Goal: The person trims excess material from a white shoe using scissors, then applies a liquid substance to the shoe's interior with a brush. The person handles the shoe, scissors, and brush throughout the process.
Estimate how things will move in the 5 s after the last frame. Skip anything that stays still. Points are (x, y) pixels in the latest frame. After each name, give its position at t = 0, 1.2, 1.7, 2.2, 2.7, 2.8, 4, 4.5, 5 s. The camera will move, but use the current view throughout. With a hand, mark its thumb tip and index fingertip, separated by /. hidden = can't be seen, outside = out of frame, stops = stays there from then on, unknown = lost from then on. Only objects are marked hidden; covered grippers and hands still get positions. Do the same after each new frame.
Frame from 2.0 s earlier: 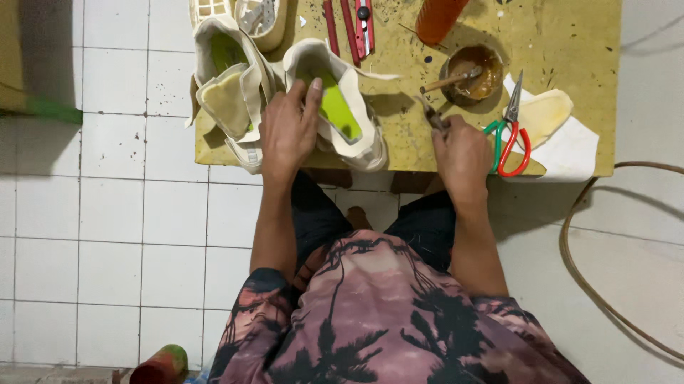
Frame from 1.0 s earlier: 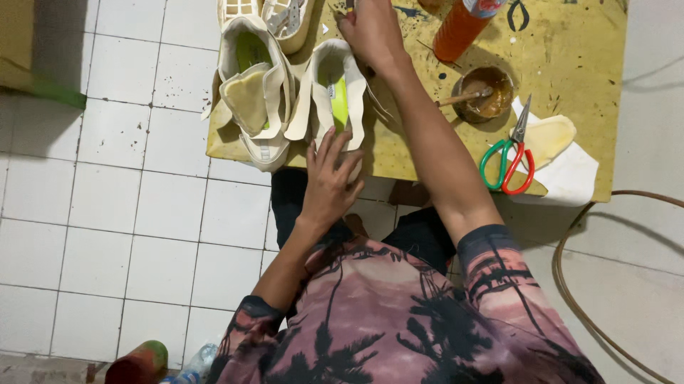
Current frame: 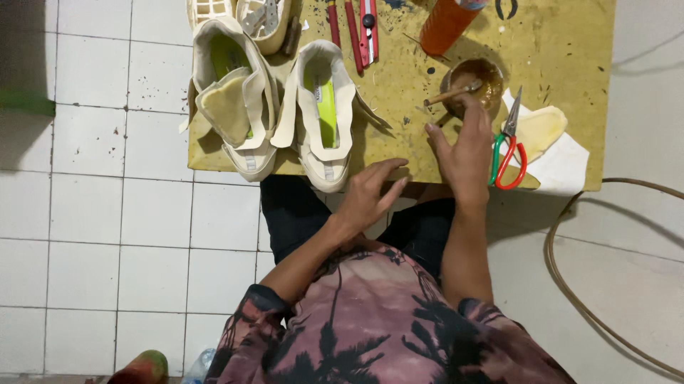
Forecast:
round brown glue cup: (472, 87) (427, 133) stops
wooden-handled glue brush: (451, 94) (593, 151) (543, 167) (389, 213) (406, 218) (402, 216) (396, 212) (397, 209) (399, 205)
left hand: (408, 179)/(408, 161) (438, 165)/(419, 105) (425, 169)/(427, 159) (394, 215)/(397, 226) (407, 222)/(404, 230) (404, 221)/(401, 229) (404, 220)/(400, 214) stops
right hand: (429, 124)/(451, 95) (625, 161)/(613, 150) (563, 174)/(571, 161) (407, 219)/(422, 184) (426, 191)/(420, 199) (416, 205)/(419, 195) (419, 188)/(413, 191) (426, 183)/(415, 189) (424, 193)/(418, 175)

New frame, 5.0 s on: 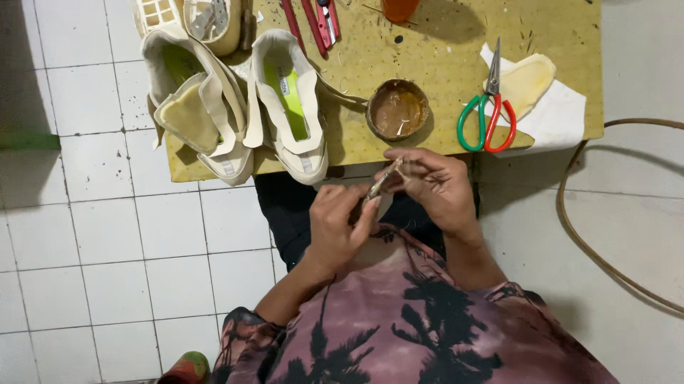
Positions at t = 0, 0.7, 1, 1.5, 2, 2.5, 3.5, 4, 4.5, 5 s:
wooden-handled glue brush: (375, 190) (381, 196) (388, 201) (406, 204) (386, 194) (301, 145) (304, 135) (300, 140) (573, 115) (565, 100)
left hand: (379, 202)/(375, 194) (382, 204)/(382, 202) (389, 209)/(388, 207) (405, 212)/(404, 211) (387, 200)/(385, 198) (312, 153)/(316, 151) (309, 143)/(318, 143) (309, 148)/(321, 145) (547, 120)/(578, 109) (541, 104)/(540, 106)
right hand: (395, 174)/(388, 157) (395, 178)/(396, 170) (405, 182)/(404, 183) (432, 186)/(426, 189) (516, 175)/(516, 172) (448, 196)/(449, 192) (424, 220)/(422, 215) (511, 178)/(509, 176) (542, 139)/(588, 117) (548, 151)/(606, 145)

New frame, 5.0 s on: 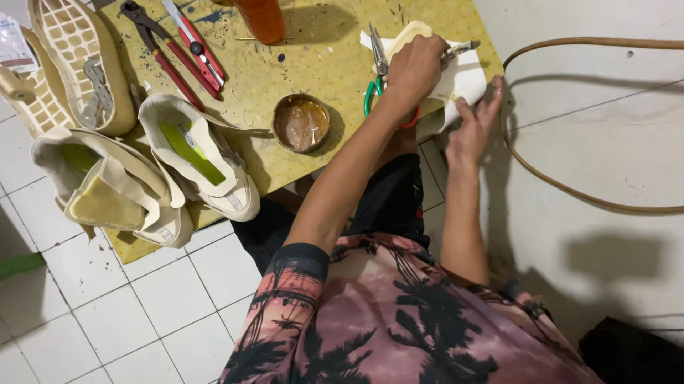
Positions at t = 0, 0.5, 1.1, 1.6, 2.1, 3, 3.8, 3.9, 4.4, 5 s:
wooden-handled glue brush: (449, 52) (451, 50) (455, 57) (455, 59) (456, 61) (305, 5) (277, 106) (273, 123) (276, 159) (334, 28)
plastic bottle of amber liquid: (261, 17) (261, 17) (261, 17) (261, 17) (261, 17) (261, 17) (272, 117) (283, 154) (278, 209) (231, 135)
red bottle cap: hidden hidden hidden hidden hidden hidden hidden (269, 106) (283, 76) (296, 45)
left hand: (431, 64)/(431, 66) (432, 62)/(436, 62) (434, 64)/(437, 72) (434, 63)/(437, 69) (451, 68)/(454, 46) (306, 174)/(293, 157) (328, 132)/(215, 90) (322, 149)/(239, 115) (304, 230)/(298, 168) (238, 161)/(224, 90)
right hand: (454, 103)/(501, 79) (468, 125)/(463, 79) (469, 132)/(481, 84) (483, 99)/(483, 61) (439, 154)/(438, 162) (273, 12)/(301, 35) unknown

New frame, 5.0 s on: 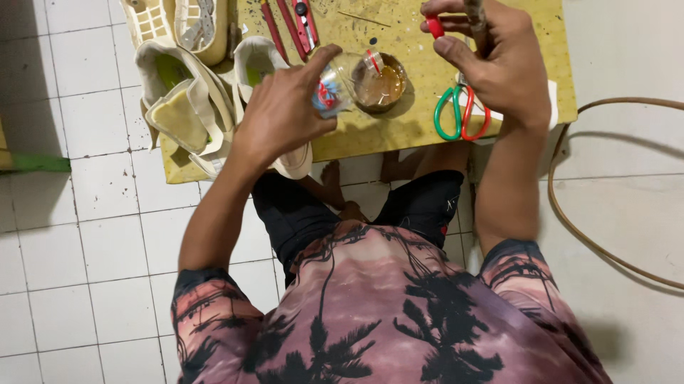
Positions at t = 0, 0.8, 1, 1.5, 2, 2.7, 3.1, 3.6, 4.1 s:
wooden-handled glue brush: (478, 21) (459, 36) (458, 35) (451, 33) (451, 33) (446, 32) (438, 31) (426, 32) (420, 36)
red bottle cap: (435, 27) (426, 42) (426, 41) (418, 44) (418, 42) (414, 40) (409, 43) (398, 48) (385, 54)
left hand: (322, 121)/(337, 50) (322, 114)/(334, 53) (321, 115)/(332, 53) (319, 113)/(330, 60) (322, 114)/(332, 55) (322, 115)/(334, 56) (324, 115)/(334, 54) (326, 114)/(336, 50) (334, 113)/(344, 43)
right hand: (431, 38)/(428, 12) (426, 53)/(420, 28) (425, 53)/(419, 31) (418, 55)/(414, 30) (414, 51)/(414, 32) (409, 52)/(410, 28) (405, 56)/(404, 27) (392, 62)/(393, 36) (385, 66)/(384, 38)

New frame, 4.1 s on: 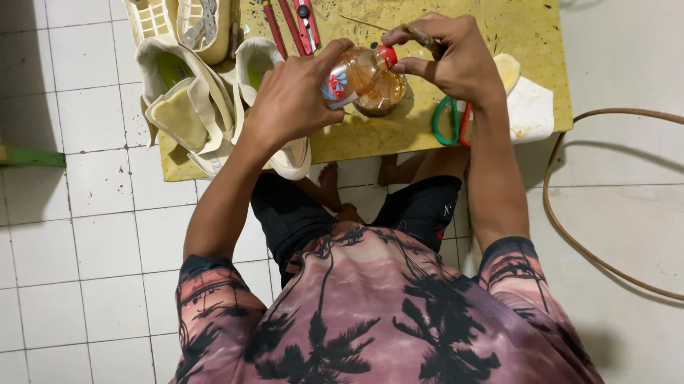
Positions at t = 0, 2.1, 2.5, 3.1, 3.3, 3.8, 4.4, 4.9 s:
white shoe with lime insole and no tongue: (261, 70) (261, 70) (261, 70) (275, 116) (286, 132) (307, 171) (324, 172) (327, 163)
wooden-handled glue brush: (423, 39) (464, 142) (445, 160) (340, 146) (337, 137) (341, 118) (344, 116) (360, 102)
plastic bottle of amber liquid: (329, 90) hidden (338, 48) (338, 48) hidden hidden hidden hidden
right hand: (388, 68)/(388, 41) (465, 153)/(462, 126) (427, 167)/(424, 167) (327, 159)/(328, 150) (320, 149)/(327, 138) (318, 146)/(328, 132) (326, 147)/(338, 134) (332, 124)/(344, 103)

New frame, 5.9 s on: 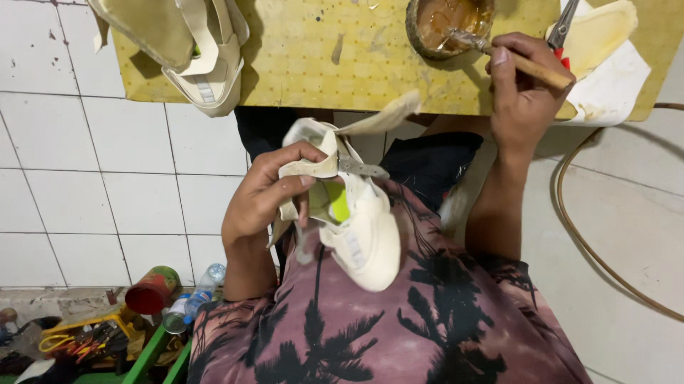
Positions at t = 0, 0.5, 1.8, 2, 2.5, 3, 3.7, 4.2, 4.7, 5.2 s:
white shoe with lime insole and no tongue: (344, 201) (332, 178) (331, 152) (331, 149) (328, 146) (327, 149) (320, 151) stops
wooden-handled glue brush: (511, 59) (512, 49) (484, 182) (455, 182) (453, 181) (451, 175) (448, 165) (447, 155) (447, 163) (448, 168)
left hand: (315, 179)/(325, 169) (294, 182)/(305, 169) (313, 136)/(338, 129) (317, 131)/(340, 126) (319, 130)/(338, 123) (319, 133)/(337, 126) (315, 135)/(325, 128) stops
right hand: (501, 46)/(496, 41) (502, 36)/(499, 32) (485, 183)/(489, 169) (439, 181)/(446, 166) (428, 178)/(436, 167) (428, 173)/(435, 158) (421, 171)/(425, 158) (418, 161)/(420, 147) (412, 169)/(417, 160) (411, 170)/(419, 162)

